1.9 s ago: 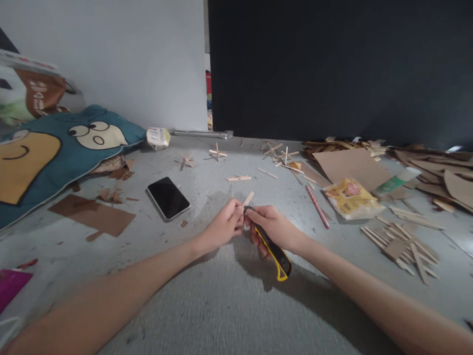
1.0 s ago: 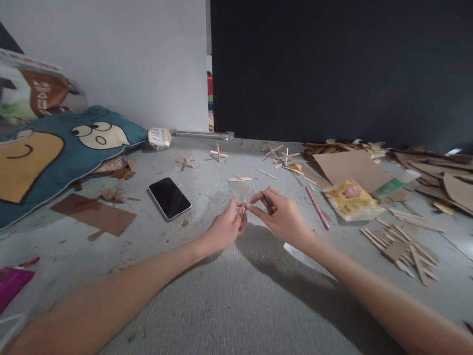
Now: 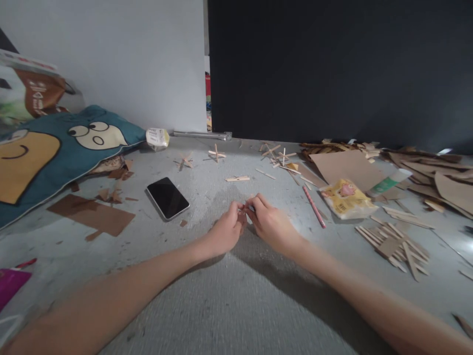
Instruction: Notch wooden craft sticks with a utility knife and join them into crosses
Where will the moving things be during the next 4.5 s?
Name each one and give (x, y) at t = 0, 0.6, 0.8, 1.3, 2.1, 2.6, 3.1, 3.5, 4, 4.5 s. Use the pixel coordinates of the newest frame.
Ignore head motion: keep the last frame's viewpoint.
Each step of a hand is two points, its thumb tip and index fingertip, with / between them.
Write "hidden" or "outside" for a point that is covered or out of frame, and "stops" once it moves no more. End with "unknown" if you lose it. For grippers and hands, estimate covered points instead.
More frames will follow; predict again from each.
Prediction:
yellow and black utility knife: (253, 210) (265, 207) (265, 206) (272, 246) (274, 249) (272, 249) (277, 243) (267, 229) (257, 214) (257, 214)
wooden craft stick: (242, 207) (237, 195) (239, 194) (243, 197) (247, 202) (249, 203) (248, 204) (238, 193) (245, 200) (248, 205)
left hand: (244, 215)/(244, 213) (238, 197)/(235, 204) (239, 198)/(236, 205) (241, 205)/(240, 209) (241, 208)/(240, 215) (241, 209)/(241, 215) (242, 206)/(246, 212) (237, 197)/(239, 203) (244, 208)/(243, 212) (248, 209)/(247, 222)
right hand: (249, 213)/(245, 213) (250, 202)/(251, 209) (249, 203)/(252, 210) (245, 208)/(246, 221) (244, 209)/(243, 218) (242, 213)/(245, 222) (243, 210)/(241, 215) (249, 209)/(245, 212) (255, 215)/(243, 206) (255, 216)/(243, 207)

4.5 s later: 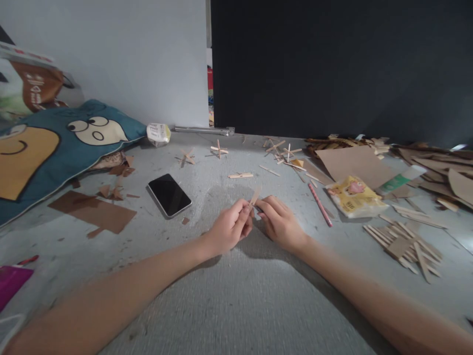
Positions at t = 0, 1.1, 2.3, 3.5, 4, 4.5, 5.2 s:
yellow and black utility knife: (261, 212) (258, 212) (259, 213) (266, 211) (275, 208) (271, 213) (264, 209)
wooden craft stick: (252, 202) (254, 205) (252, 204) (248, 200) (258, 210) (251, 200) (252, 199)
left hand: (252, 207)/(250, 220) (256, 210)/(250, 223) (255, 208)/(249, 224) (250, 203)/(248, 219) (256, 211)/(252, 228) (256, 211)/(262, 205) (252, 203)/(249, 218)
right hand: (260, 214)/(246, 205) (257, 213)/(248, 213) (259, 212)/(251, 214) (266, 212)/(256, 208) (268, 204)/(259, 201) (261, 210)/(257, 210) (261, 213)/(252, 206)

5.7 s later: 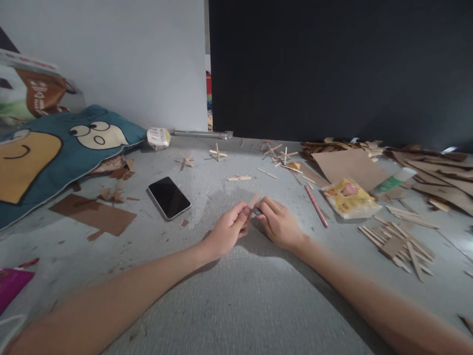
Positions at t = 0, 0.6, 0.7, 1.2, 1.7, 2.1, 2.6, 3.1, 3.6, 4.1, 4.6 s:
yellow and black utility knife: (258, 212) (258, 214) (257, 214) (254, 214) (253, 213) (253, 213) (253, 213) (257, 213) (259, 211) (269, 205) (270, 206)
left hand: (252, 206)/(247, 221) (252, 207)/(248, 223) (253, 208)/(248, 223) (251, 216)/(244, 223) (248, 220)/(253, 220) (247, 220)/(254, 220) (247, 220)/(248, 224) (246, 204)/(243, 220) (249, 206)/(250, 215) (250, 215)/(251, 214) (250, 209)/(249, 217)
right hand: (257, 216)/(252, 215) (258, 213)/(253, 215) (258, 214)/(253, 217) (262, 219)/(250, 217) (261, 220)/(250, 217) (262, 220)/(251, 218) (264, 220)/(252, 217) (264, 217)/(253, 218) (263, 213)/(252, 214) (250, 208)/(255, 198) (254, 203)/(256, 210)

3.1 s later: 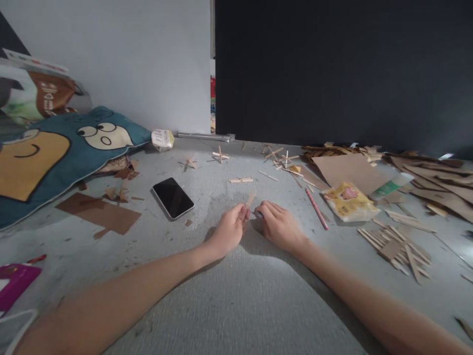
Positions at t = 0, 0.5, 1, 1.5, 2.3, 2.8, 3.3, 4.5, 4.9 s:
yellow and black utility knife: (259, 214) (261, 213) (271, 206) (273, 207) (272, 211) (270, 213) (262, 212) (273, 213) (278, 218)
wooden craft stick: (248, 203) (248, 201) (249, 209) (252, 210) (251, 211) (252, 213) (253, 215) (251, 200) (257, 212)
left hand: (248, 205)/(246, 220) (252, 207)/(253, 216) (253, 216)/(253, 215) (253, 210)/(251, 218) (250, 207)/(247, 220) (250, 210)/(247, 223) (252, 210)/(247, 224) (239, 195)/(241, 204) (251, 207)/(250, 222)
right hand: (266, 219)/(255, 219) (265, 214)/(255, 215) (252, 209)/(257, 199) (257, 204)/(258, 211) (254, 213)/(251, 214) (258, 213)/(254, 215) (262, 217)/(256, 215) (261, 209)/(259, 202) (263, 210)/(261, 214)

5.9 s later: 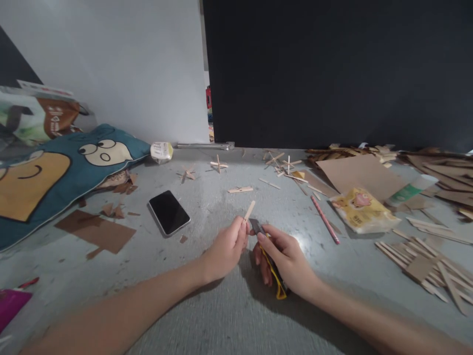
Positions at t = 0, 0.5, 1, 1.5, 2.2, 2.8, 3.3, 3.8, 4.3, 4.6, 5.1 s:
yellow and black utility knife: (271, 263) (271, 264) (272, 265) (277, 264) (280, 238) (273, 238) (270, 239) (268, 238) (258, 253) (279, 226) (273, 234)
wooden craft stick: (248, 213) (249, 215) (250, 215) (253, 219) (257, 231) (259, 226) (258, 228) (258, 230) (235, 207) (255, 221) (243, 224)
left hand: (247, 223)/(246, 238) (247, 227)/(248, 238) (248, 228)/(249, 238) (251, 230)/(246, 248) (257, 241)/(257, 251) (259, 240)/(258, 251) (258, 239)/(255, 252) (258, 237)/(256, 253) (239, 211)/(238, 230) (252, 226)/(255, 238) (257, 227)/(257, 229)
right hand: (257, 235)/(255, 244) (255, 236)/(253, 245) (255, 236)/(254, 245) (258, 232)/(257, 244) (258, 232)/(259, 232) (259, 234)/(255, 231) (261, 235)/(255, 231) (262, 233)/(257, 229) (261, 250)/(247, 246) (264, 222)/(260, 216) (258, 227)/(260, 234)

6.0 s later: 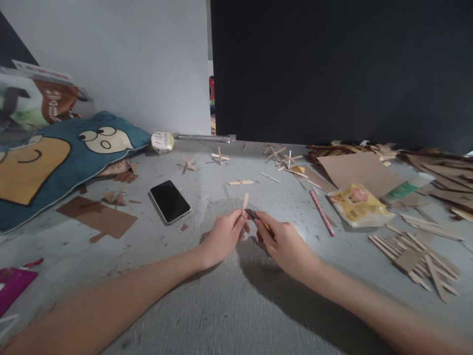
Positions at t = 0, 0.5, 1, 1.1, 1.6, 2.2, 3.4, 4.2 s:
yellow and black utility knife: (265, 227) (266, 230) (270, 254) (271, 254) (272, 248) (269, 244) (267, 246) (273, 232)
wooden craft stick: (245, 206) (248, 207) (246, 207) (246, 207) (243, 204) (246, 205) (246, 205) (259, 213)
left hand: (246, 214)/(247, 230) (248, 215)/(246, 233) (247, 216)/(244, 232) (247, 215)/(244, 231) (247, 211)/(246, 228) (248, 214)/(247, 230) (247, 211)/(246, 228) (255, 222)/(253, 228)
right hand: (256, 224)/(252, 230) (258, 225)/(252, 229) (249, 223)/(250, 235) (249, 222)/(250, 233) (252, 218)/(253, 231) (254, 222)/(253, 234) (251, 221)/(248, 227) (249, 216)/(257, 224)

